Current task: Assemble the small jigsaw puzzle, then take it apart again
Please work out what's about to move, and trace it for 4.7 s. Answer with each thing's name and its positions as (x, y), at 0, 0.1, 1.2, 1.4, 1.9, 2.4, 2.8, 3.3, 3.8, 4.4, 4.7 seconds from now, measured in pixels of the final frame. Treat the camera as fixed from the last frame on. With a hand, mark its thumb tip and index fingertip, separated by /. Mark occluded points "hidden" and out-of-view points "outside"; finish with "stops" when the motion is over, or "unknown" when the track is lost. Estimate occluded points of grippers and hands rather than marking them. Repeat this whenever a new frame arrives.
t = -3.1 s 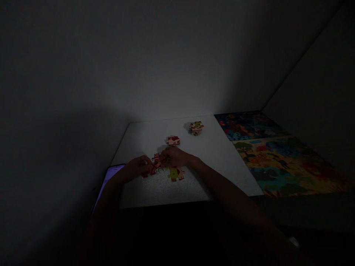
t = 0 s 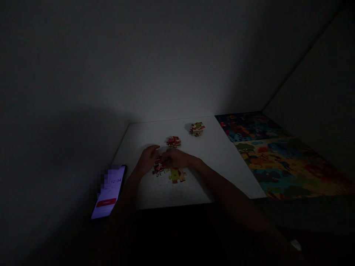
red puzzle piece with white markings: (159, 171) (159, 171) (161, 163) (164, 159) (178, 131) (173, 137) (173, 139) stops
left hand: (157, 150)/(161, 148) (158, 154)/(162, 152) (148, 157)/(156, 150) (149, 157)/(157, 151) (153, 155)/(159, 152) (156, 156)/(162, 153) (156, 157)/(162, 154) (157, 156)/(162, 154) (163, 161)/(161, 154) (163, 164)/(162, 155) (161, 164)/(160, 155)
right hand: (164, 168)/(162, 165) (165, 167)/(163, 165) (166, 163)/(166, 158) (167, 156)/(168, 153) (182, 130)/(183, 129) (178, 134)/(179, 133) (175, 135)/(176, 135) stops

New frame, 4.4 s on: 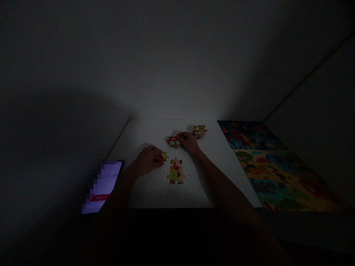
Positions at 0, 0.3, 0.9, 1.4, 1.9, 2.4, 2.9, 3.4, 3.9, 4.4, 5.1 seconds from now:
red and green puzzle piece: (161, 157) (161, 156) (162, 155) (166, 153) (175, 139) (178, 137) (177, 138) (174, 139) stops
left hand: (161, 163)/(162, 154) (160, 163)/(160, 154) (160, 162)/(160, 152) (162, 159)/(165, 152) (170, 146)/(172, 140) (176, 144)/(175, 138) (176, 145)/(176, 140) (166, 150)/(168, 143) (171, 177)/(173, 171) (174, 181)/(175, 177) (173, 179)/(175, 178)
right hand: (177, 136)/(176, 137) (178, 134)/(177, 136) (180, 134)/(179, 136) (180, 134)/(178, 136) (181, 133)/(179, 135) (181, 133)/(179, 135) (180, 134)/(178, 136) (180, 136)/(179, 139) (178, 159)/(177, 158) (177, 167)/(179, 161) (175, 165)/(182, 159)

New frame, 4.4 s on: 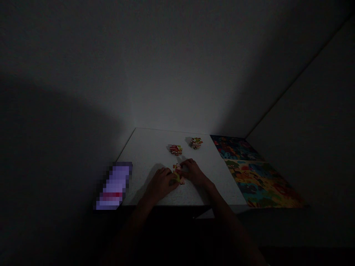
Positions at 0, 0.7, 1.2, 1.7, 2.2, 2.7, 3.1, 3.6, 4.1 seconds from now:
cow head puzzle piece: (177, 168) (178, 166) (178, 146) (177, 146) (175, 148) (175, 148) (175, 148) (173, 148) (172, 148)
left hand: (177, 183)/(177, 180) (176, 180)/(177, 180) (176, 181)/(178, 180) (178, 182)/(179, 176) (180, 183)/(180, 177) (181, 185)/(180, 175) (180, 187)/(179, 172) stops
right hand: (178, 172)/(180, 167) (179, 168)/(184, 164) (182, 145)/(184, 144) (179, 144)/(181, 143) stops

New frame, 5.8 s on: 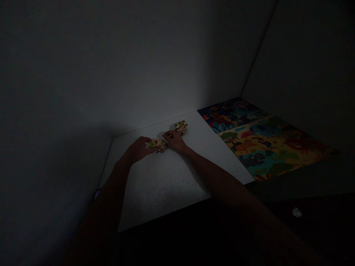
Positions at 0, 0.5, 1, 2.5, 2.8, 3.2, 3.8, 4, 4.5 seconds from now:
green and pink puzzle piece: (154, 144) (157, 144) (158, 144) (153, 148) (156, 147) (157, 146) (153, 151) (155, 151) hidden
pile of reddish puzzle pieces: (160, 148) (160, 148) (160, 148) (152, 151) (151, 152) (152, 155) (153, 160) (153, 159) (163, 161)
left hand: (154, 149)/(151, 143) (157, 149)/(154, 143) (162, 150)/(157, 139) (148, 156)/(144, 151) (150, 165)/(146, 157) (162, 175)/(160, 163) (186, 164)/(185, 157) (183, 157)/(184, 150) (156, 153)/(156, 146)
right hand: (164, 135)/(162, 138) (163, 136)/(162, 138) (164, 137)/(163, 139) (158, 153)/(155, 145) (159, 150)/(157, 143) (160, 149)/(157, 143) (155, 144)/(154, 146) (159, 140)/(158, 141) (163, 155)/(163, 143)

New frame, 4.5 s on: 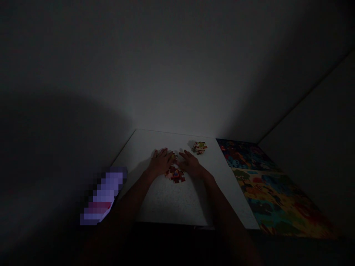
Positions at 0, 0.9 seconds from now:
left hand: (172, 159)/(173, 153) (169, 175)/(170, 166)

